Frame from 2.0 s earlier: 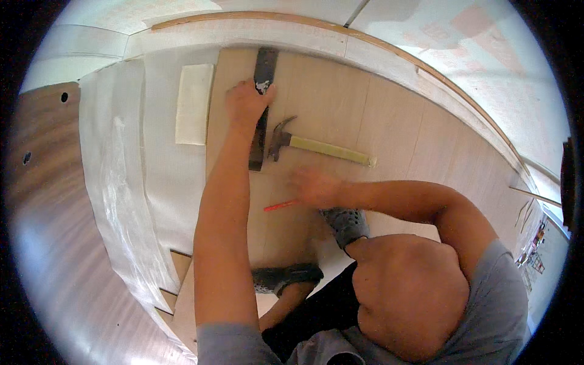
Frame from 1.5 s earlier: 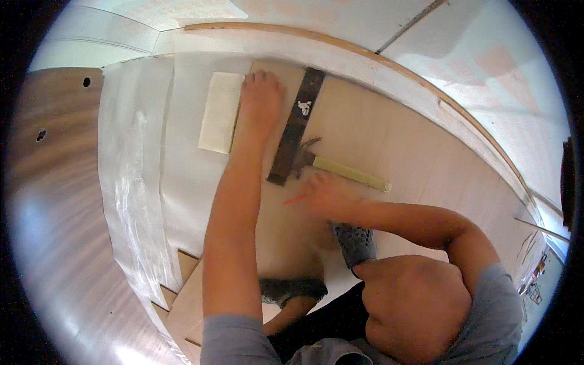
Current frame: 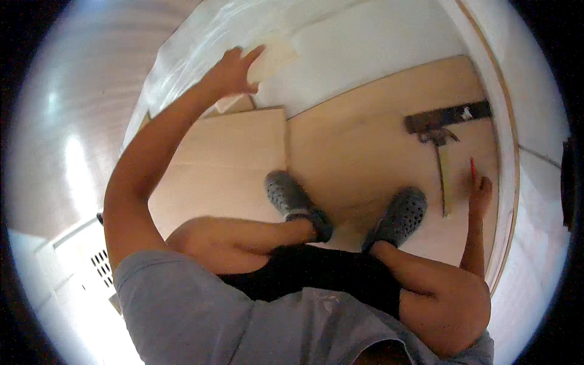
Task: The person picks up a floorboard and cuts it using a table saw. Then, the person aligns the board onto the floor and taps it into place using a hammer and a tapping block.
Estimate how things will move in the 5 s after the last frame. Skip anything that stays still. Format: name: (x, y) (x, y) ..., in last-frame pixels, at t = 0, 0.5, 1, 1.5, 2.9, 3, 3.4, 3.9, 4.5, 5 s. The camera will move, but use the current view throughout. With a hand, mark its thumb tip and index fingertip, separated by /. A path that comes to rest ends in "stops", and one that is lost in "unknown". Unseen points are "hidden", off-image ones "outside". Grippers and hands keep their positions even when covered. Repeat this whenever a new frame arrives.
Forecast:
white tapping block: (269, 62) (237, 213) (245, 218) stops
light wood floorboard: (224, 151) (224, 151) (182, 144) (176, 142) (300, 73) (314, 53) (376, 22) (377, 27) (340, 69) (341, 67)
left hand: (255, 87)/(263, 49) (256, 211)/(231, 204) (241, 155)/(248, 167) (222, 156)/(229, 166) (264, 111)/(257, 107) (265, 99)/(255, 102) (278, 56)/(264, 66) (292, 55)/(277, 63) (302, 53)/(293, 58) (302, 53)/(289, 56)
right hand: (476, 175)/(478, 176) (428, 106)/(432, 101) (359, 135)/(362, 126) (336, 134)/(341, 129) (415, 70)/(407, 72) (423, 67)/(414, 69) (428, 60)/(420, 71) (428, 61)/(429, 77) (436, 55)/(441, 71) (416, 22)/(426, 24)

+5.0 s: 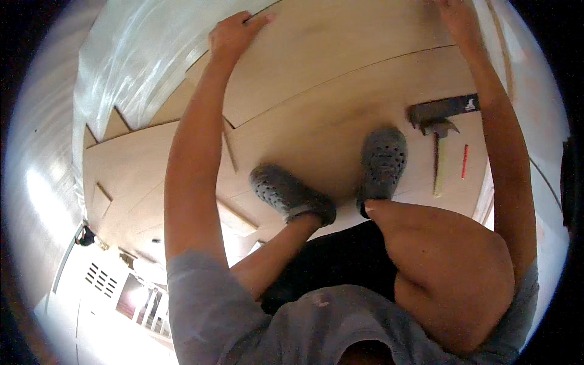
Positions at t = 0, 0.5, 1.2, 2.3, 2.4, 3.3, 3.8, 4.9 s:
white tapping block: (235, 219) (235, 219) (235, 219) (235, 219) (227, 217) (191, 82) outside (255, 4)
light wood floorboard: (333, 41) (330, 43) (335, 35) (308, 40) (305, 41) (326, 45) (331, 35) (327, 39)
left hand: (272, 19)/(250, 22) (264, 24)/(243, 29) (256, 29)/(239, 39) (225, 210)/(209, 205) (240, 214)/(223, 210) (204, 109)/(171, 81) (273, 8)/outside (263, 6)/outside
right hand: outside outside outside outside outside outside outside (406, 43)/(414, 38)

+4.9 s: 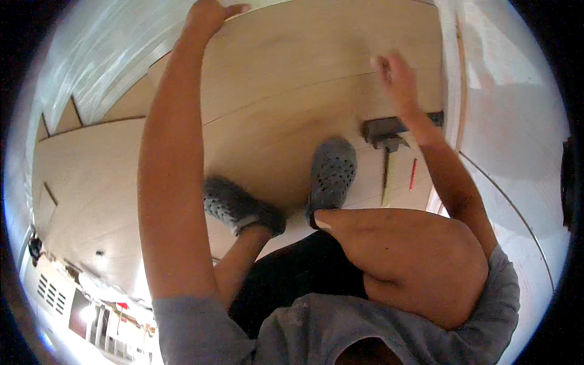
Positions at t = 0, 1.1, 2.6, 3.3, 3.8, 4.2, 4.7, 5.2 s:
claw hammer with yellow-green handle: (390, 167) outside outside outside (387, 37) (406, 109) (390, 175) (391, 174)
white tapping block: (239, 5) outside outside outside outside outside outside outside
left hand: (244, 8)/outside (272, 0)/outside (269, 6)/outside (275, 7)/outside (283, 5)/outside (278, 6)/outside (279, 122)/(284, 89) (182, 73)/(174, 69)
right hand: (373, 63)/(381, 59) outside outside outside outside (399, 120)/(406, 108) (390, 168)/(401, 165) (426, 110)/(422, 107)

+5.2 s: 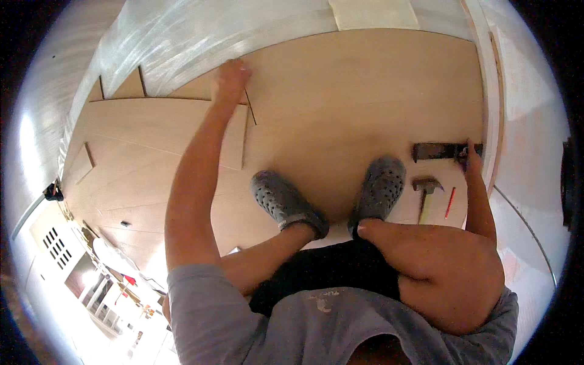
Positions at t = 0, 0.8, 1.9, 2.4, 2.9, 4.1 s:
black metal pull bar: (447, 151) (436, 84) (450, 83) (450, 83) (450, 83) (430, 82)
claw hammer with yellow-green handle: (426, 200) (426, 200) (426, 200) (429, 213) (431, 225) (451, 127)
left hand: (255, 75)/(247, 70) (224, 79)/(212, 89) (250, 68)/(244, 73) (369, 70)/(363, 68) (454, 86)/(451, 81) (470, 81)/(464, 64)
right hand: (466, 145)/(463, 143) (455, 73)/(453, 89) (431, 97)/(435, 92) (439, 118)/(441, 114) (417, 232)/(428, 228) (428, 133)/(429, 130)

